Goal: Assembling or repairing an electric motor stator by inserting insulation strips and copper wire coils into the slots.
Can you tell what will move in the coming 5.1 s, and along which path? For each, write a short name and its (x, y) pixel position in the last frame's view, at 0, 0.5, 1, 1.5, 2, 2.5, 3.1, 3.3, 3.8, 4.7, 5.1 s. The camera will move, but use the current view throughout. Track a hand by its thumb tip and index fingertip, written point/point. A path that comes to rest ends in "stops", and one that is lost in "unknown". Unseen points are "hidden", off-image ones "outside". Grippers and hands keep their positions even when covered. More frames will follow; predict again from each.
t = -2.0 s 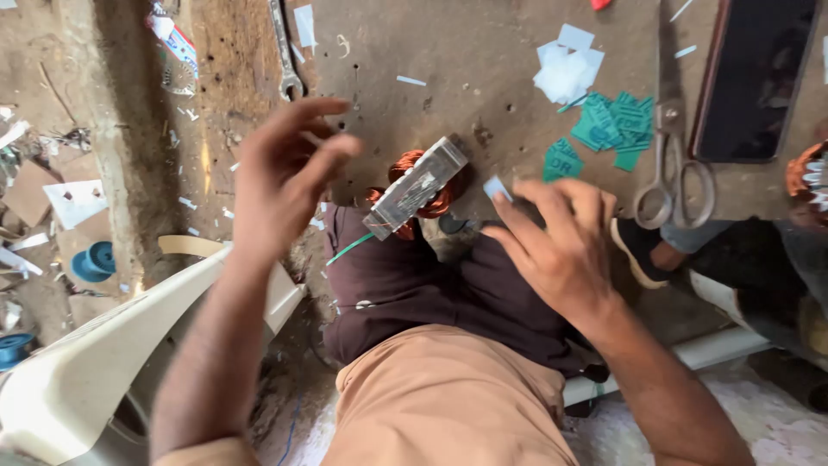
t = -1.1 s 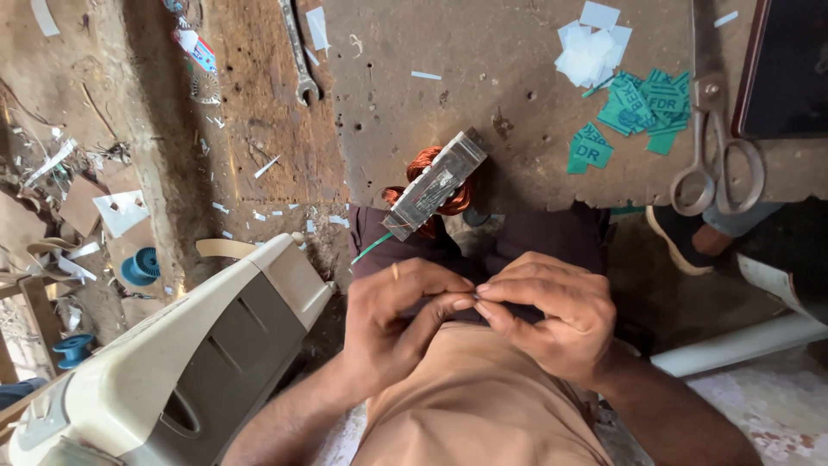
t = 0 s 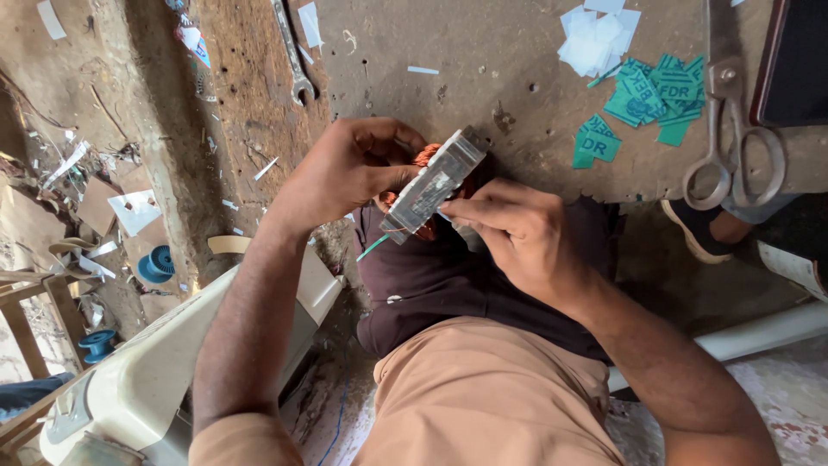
left hand: (423, 172)/(428, 149) (429, 177)/(433, 152) (419, 164)/(438, 149) (419, 164)/(435, 144) (393, 173)/(407, 106) (393, 185)/(421, 88) (406, 156)/(432, 80) (400, 157)/(433, 86) (405, 155)/(434, 101) (397, 155)/(425, 92) (413, 179)/(417, 101)
right hand: (468, 218)/(449, 204) (446, 213)/(454, 201) (458, 210)/(445, 198) (447, 215)/(449, 197) (471, 191)/(484, 155) (464, 172)/(472, 146) (467, 167)/(468, 144) (477, 231)/(474, 206) (459, 169)/(467, 138) (500, 176)/(492, 120) (471, 157)/(444, 103)

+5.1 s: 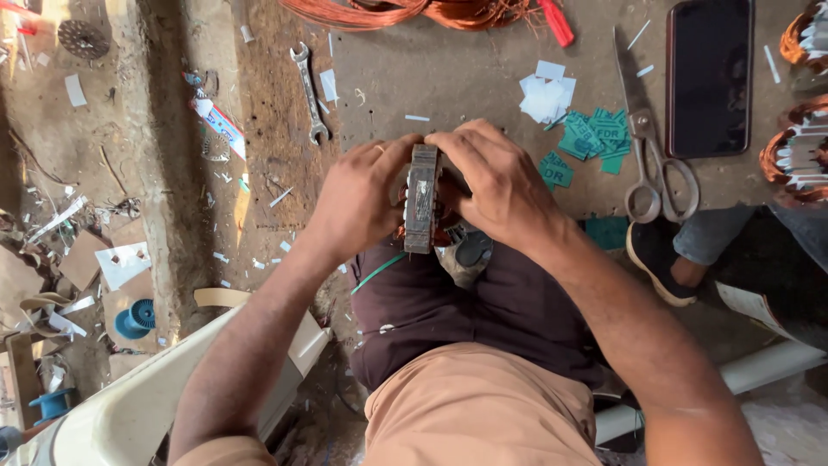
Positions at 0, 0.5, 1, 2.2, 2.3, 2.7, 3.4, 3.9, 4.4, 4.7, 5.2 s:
left hand: (409, 200)/(413, 135) (404, 182)/(420, 197) (411, 175)/(422, 201) (419, 204)/(428, 204) (410, 199)/(422, 186) (407, 201)/(416, 171) (405, 203)/(421, 177) (404, 193)/(414, 183) (402, 178)/(408, 168) (410, 186)/(429, 144) (410, 184)/(426, 141)
right hand: (457, 181)/(435, 134) (455, 204)/(459, 185) (446, 207)/(449, 207) (440, 204)/(440, 184) (453, 202)/(442, 181) (463, 195)/(456, 176) (458, 184)/(459, 170) (445, 197)/(450, 183) (444, 201)/(451, 182) (449, 200)/(459, 179) (449, 188)/(452, 181)

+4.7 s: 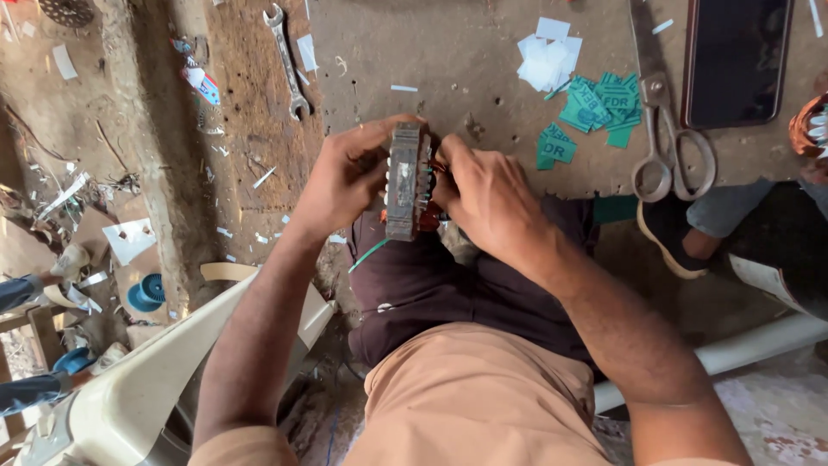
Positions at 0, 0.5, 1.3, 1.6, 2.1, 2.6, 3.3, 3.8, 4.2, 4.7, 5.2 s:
white insulation strip: (552, 28) (552, 28) (552, 28) (552, 28) (552, 28) (552, 28) (552, 28) (543, 33) (467, 176) (442, 272) (444, 280)
left hand: (399, 167)/(418, 122) (400, 166)/(415, 119) (396, 171)/(415, 180) (400, 182)/(412, 157) (395, 185)/(409, 156) (398, 175)/(405, 161) (394, 166)/(411, 123) (401, 175)/(406, 118) (395, 167)/(397, 121) (432, 282)/(426, 250) (432, 287)/(434, 279)
right hand: (442, 181)/(451, 159) (440, 169)/(444, 161) (461, 195)/(451, 171) (440, 179)/(438, 163) (446, 177)/(444, 163) (435, 183)/(437, 162) (441, 186)/(445, 162) (544, 65)/(553, 38) (470, 223)/(469, 172) (463, 280)/(464, 264) (452, 282)/(458, 267)

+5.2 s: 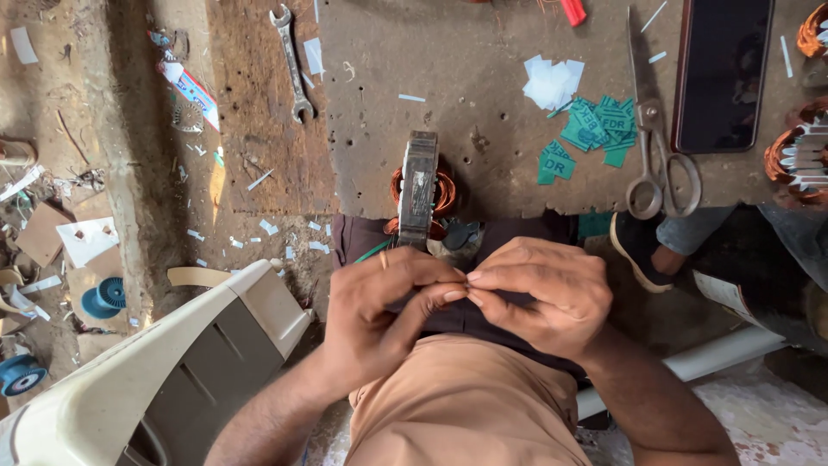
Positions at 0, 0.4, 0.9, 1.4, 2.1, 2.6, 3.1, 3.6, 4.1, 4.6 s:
motor stator with copper windings: (419, 189) (419, 189) (430, 186) (428, 184) (428, 186) (422, 185) (434, 183) (428, 151) (424, 171) (416, 191)
white insulation strip: (466, 283) (462, 178) (454, 167) (452, 166) hidden hidden hidden hidden hidden hidden
left hand: (451, 290)/(454, 282) (324, 160)/(331, 157) (412, 166)/(424, 126) (405, 165)/(423, 121) (414, 170)/(421, 124) (392, 172)/(421, 121) (407, 216)/(370, 154) (410, 116)/(422, 108) (414, 134)/(428, 126) (401, 141)/(410, 164)
right hand: (470, 285)/(480, 271) (479, 189)/(480, 176) (464, 184)/(461, 169) (460, 174)/(464, 167) (454, 180)/(471, 161) (438, 163)/(475, 147) (500, 200)/(485, 189) (413, 227)/(421, 205) (427, 222)/(424, 201) (490, 205)/(488, 169)

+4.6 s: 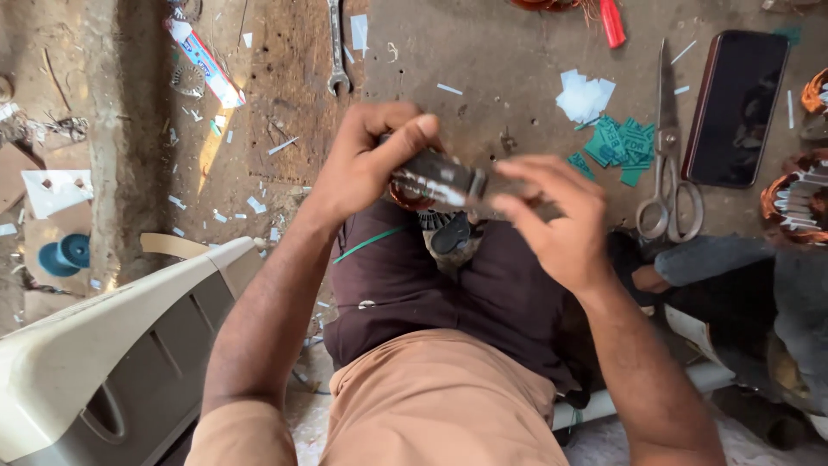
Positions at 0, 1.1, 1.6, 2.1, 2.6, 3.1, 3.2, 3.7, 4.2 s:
motor stator with copper windings: (437, 176) (441, 159) (462, 146) (468, 145) (468, 140) (471, 136) (452, 170) (453, 156) (451, 152)
left hand: (428, 126)/(430, 152) (449, 156)/(455, 131) (486, 139)/(485, 121) (492, 132)/(487, 119) (486, 113)/(476, 104) (497, 128)/(485, 73) (457, 114)/(454, 61) (448, 220)/(435, 185) (444, 213)/(423, 184)
right hand: (501, 202)/(504, 166) (433, 212)/(425, 201) (425, 197)/(441, 187) (427, 197)/(423, 192) (429, 194)/(423, 192) (458, 211)/(464, 172) (448, 217)/(464, 182) (460, 213)/(474, 199) (453, 209)/(467, 195)

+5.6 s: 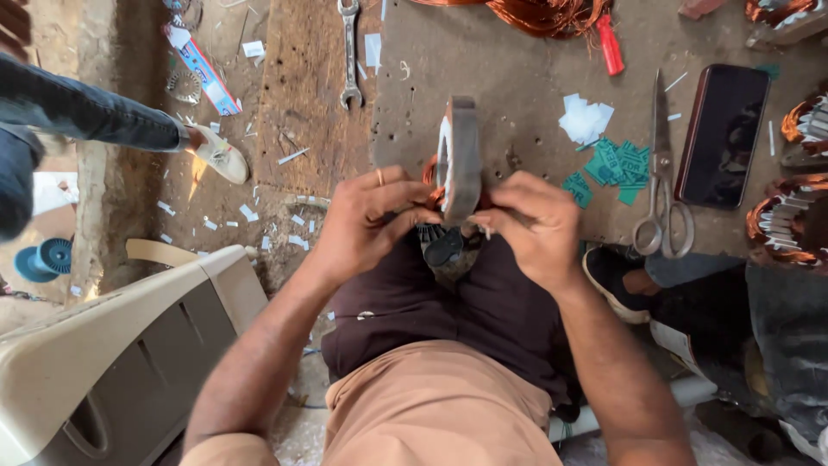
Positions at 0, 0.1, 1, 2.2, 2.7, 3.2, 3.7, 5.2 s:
motor stator with copper windings: (459, 162) (460, 184) (460, 173) (454, 165) (455, 176) stops
copper wire coil: (446, 3) (446, 3) (446, 3) (446, 3) (446, 3) outside (249, 251) (465, 315)
left hand: (431, 213)/(429, 189) (438, 216)/(433, 196) (436, 146)/(430, 174) (451, 177)/(403, 148) (399, 15)/(393, 18) outside (129, 260)/(151, 260) (386, 283)/(389, 299)
right hand: (480, 214)/(485, 203) (488, 197)/(480, 187) (497, 185)/(487, 156) (504, 188)/(505, 183) (500, 189)/(503, 184) (499, 193)/(503, 188) (521, 234)/(521, 225) (613, 322)/(592, 325)

